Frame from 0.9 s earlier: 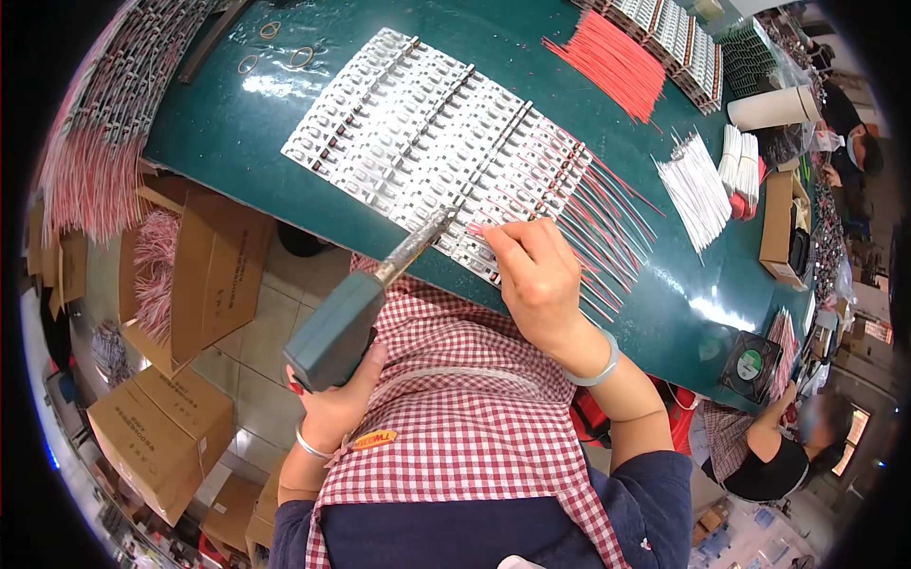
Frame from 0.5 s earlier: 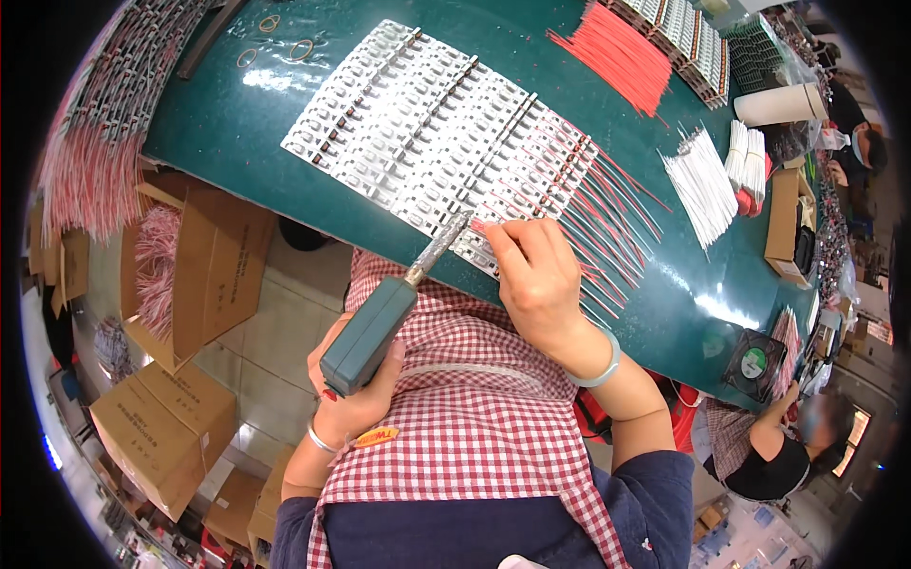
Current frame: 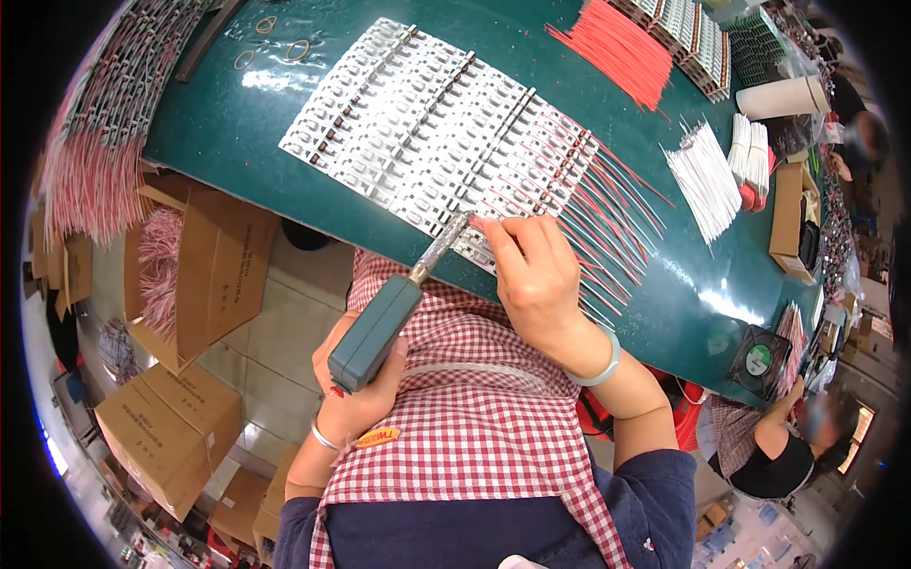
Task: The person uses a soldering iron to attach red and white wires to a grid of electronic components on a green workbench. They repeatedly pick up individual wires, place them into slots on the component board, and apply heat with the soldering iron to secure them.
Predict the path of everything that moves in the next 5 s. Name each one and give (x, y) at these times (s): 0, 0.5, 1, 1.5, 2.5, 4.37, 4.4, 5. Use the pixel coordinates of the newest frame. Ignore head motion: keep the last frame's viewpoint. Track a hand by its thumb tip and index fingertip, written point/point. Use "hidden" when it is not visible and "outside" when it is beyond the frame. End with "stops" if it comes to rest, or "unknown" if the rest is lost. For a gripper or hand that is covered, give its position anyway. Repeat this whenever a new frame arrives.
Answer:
soldering iron with dark green handle: (384, 320) (374, 326) (374, 336) (379, 337) (368, 347) (303, 272) (303, 267) (337, 227)
small bunch of red wires: (475, 222) (474, 222) (471, 230) (469, 231) (464, 241) hidden hidden hidden
left hand: (400, 346)/(390, 331) (393, 350)/(382, 330) (391, 357)/(381, 339) (391, 354)/(384, 342) (382, 364)/(376, 350) (354, 305)/(322, 260) (353, 299)/(320, 253) (382, 265)/(355, 213)
right hand: (496, 247)/(493, 222) (493, 244)/(492, 222) (495, 258)/(488, 233) (494, 259)/(487, 231) (486, 269)/(479, 242) (569, 170)/(568, 155) (592, 134)/(591, 123) (677, 205)/(690, 189)

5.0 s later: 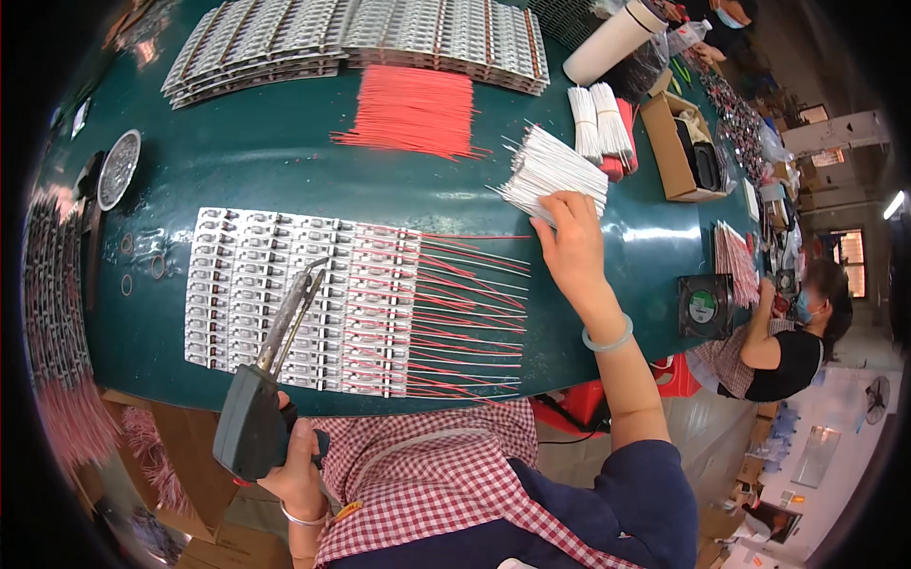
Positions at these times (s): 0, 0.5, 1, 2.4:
soldering iron with dark green handle: (253, 408) (272, 410) (270, 411) (314, 348)
small bunch of white wires: (535, 203) (539, 199) hidden (466, 237)
left hand: (298, 420)/(260, 391) (314, 426)/(278, 396) (311, 423)/(274, 397) (333, 367)/(318, 356)
right hand: (539, 221)/(543, 201) (550, 202)/(548, 194) (498, 213)/(492, 207) (395, 261)/(375, 232)

